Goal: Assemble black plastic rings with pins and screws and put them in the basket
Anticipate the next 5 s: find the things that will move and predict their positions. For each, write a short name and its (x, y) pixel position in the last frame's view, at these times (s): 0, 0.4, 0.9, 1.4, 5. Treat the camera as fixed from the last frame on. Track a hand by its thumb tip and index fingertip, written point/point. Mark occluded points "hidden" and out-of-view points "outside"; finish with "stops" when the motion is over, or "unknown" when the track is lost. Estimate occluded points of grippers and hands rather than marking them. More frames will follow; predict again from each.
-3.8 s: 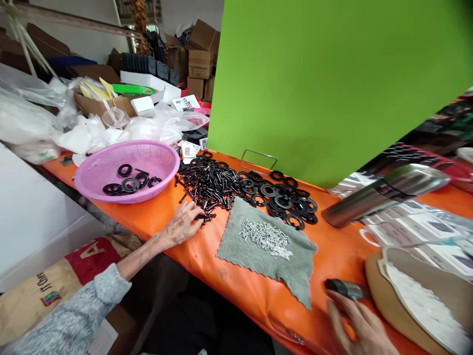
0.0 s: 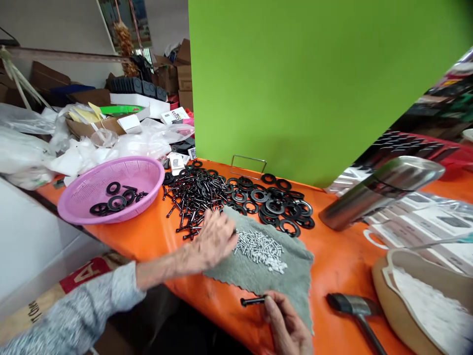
black plastic ring: hidden (224, 291) (227, 298) (229, 301) (236, 314)
black plastic pin: hidden (271, 315) (252, 308) (240, 292) (232, 305)
left hand: (238, 235)/(239, 233) (228, 309)/(232, 276) (242, 324)/(236, 286) (233, 293)/(236, 296) (235, 307)/(236, 311)

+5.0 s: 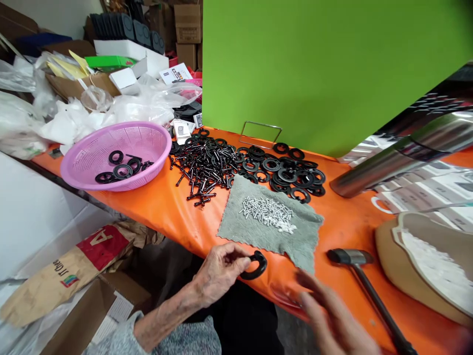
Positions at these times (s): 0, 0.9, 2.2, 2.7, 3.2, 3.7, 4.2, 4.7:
black plastic ring: (253, 265) (240, 279) (242, 290) (235, 300) (242, 297) (240, 281) (249, 257) (245, 252)
black plastic pin: (249, 258) (234, 274) (233, 278) (229, 287) (233, 283) (236, 250) (258, 247) (266, 245)
left hand: (253, 260)/(253, 263) (234, 273)/(238, 282) (229, 279)/(233, 285) (230, 285)/(236, 293) (240, 288)/(242, 268) (240, 259)/(245, 264) (248, 247)/(254, 243) (253, 261)/(250, 242)
right hand: (284, 298)/(285, 267) (236, 291)/(235, 271) unknown

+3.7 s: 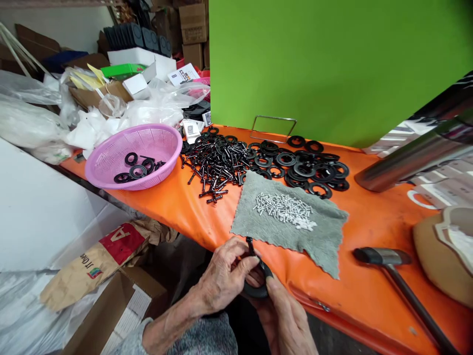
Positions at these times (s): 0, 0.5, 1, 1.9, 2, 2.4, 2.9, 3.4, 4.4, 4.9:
black plastic ring: (256, 278) (265, 254) (260, 249) (261, 247) (260, 248) (260, 248) (262, 246) (260, 247) (258, 248) (262, 252)
black plastic pin: (251, 247) (275, 244) (283, 243) (278, 244) (279, 244) (299, 246) (276, 243) (264, 237) (281, 241) (274, 254)
left hand: (256, 255)/(261, 261) (263, 244)/(270, 240) (269, 259)/(266, 239) (267, 257)/(268, 242) (267, 256)/(268, 243) (268, 259)/(268, 242) (283, 249)/(284, 242) (277, 246)/(267, 236) (265, 262)/(268, 236) (267, 250)/(271, 256)
right hand: (266, 277)/(249, 265) (280, 237)/(276, 240) (275, 237)/(275, 243) (266, 243)/(275, 247) (268, 242)/(273, 247) (294, 239)/(299, 243) (266, 254)/(271, 257) (261, 257)/(268, 260) (290, 249)/(294, 261) (278, 256)/(274, 261)

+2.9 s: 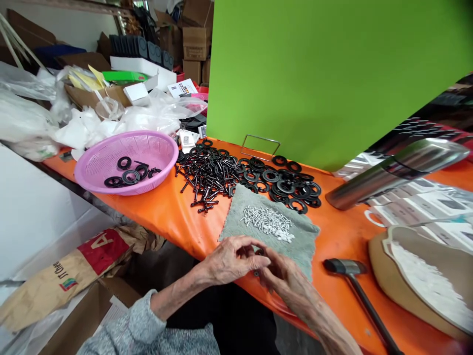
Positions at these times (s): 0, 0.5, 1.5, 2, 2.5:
black plastic pin: (260, 252) (249, 247) (265, 251) (258, 264) (257, 251)
left hand: (266, 259)/(267, 252) (260, 256)/(253, 246) (250, 270)/(253, 246) (252, 259)/(256, 265) (252, 250)/(254, 254)
right hand: (251, 263)/(255, 266) (247, 266)/(252, 269) (272, 258)/(275, 270) (262, 265)/(258, 270) (259, 253)/(261, 260)

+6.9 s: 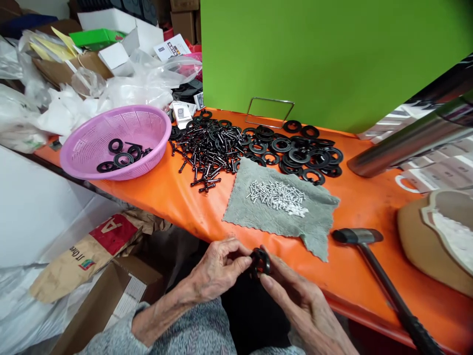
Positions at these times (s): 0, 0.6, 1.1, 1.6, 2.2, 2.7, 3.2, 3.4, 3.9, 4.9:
black plastic ring: (259, 263) (253, 266) (251, 268) (250, 265) (240, 246) (232, 239) (228, 241) (229, 242) (234, 241) (232, 234)
black plastic pin: (252, 256) hidden hidden hidden (239, 240) (229, 234) (217, 234) (217, 235) (222, 234) hidden
small silver screw: hidden hidden hidden hidden hidden hidden hidden (275, 208) (247, 239) (251, 235)
left hand: (254, 260)/(257, 265) (245, 261)/(255, 269) (242, 265)/(254, 270) (241, 266)/(251, 269) (244, 237)/(239, 241) (235, 227)/(232, 236) (228, 231)/(228, 239) (229, 232)/(229, 240) (233, 232)/(233, 239) (232, 229)/(237, 233)

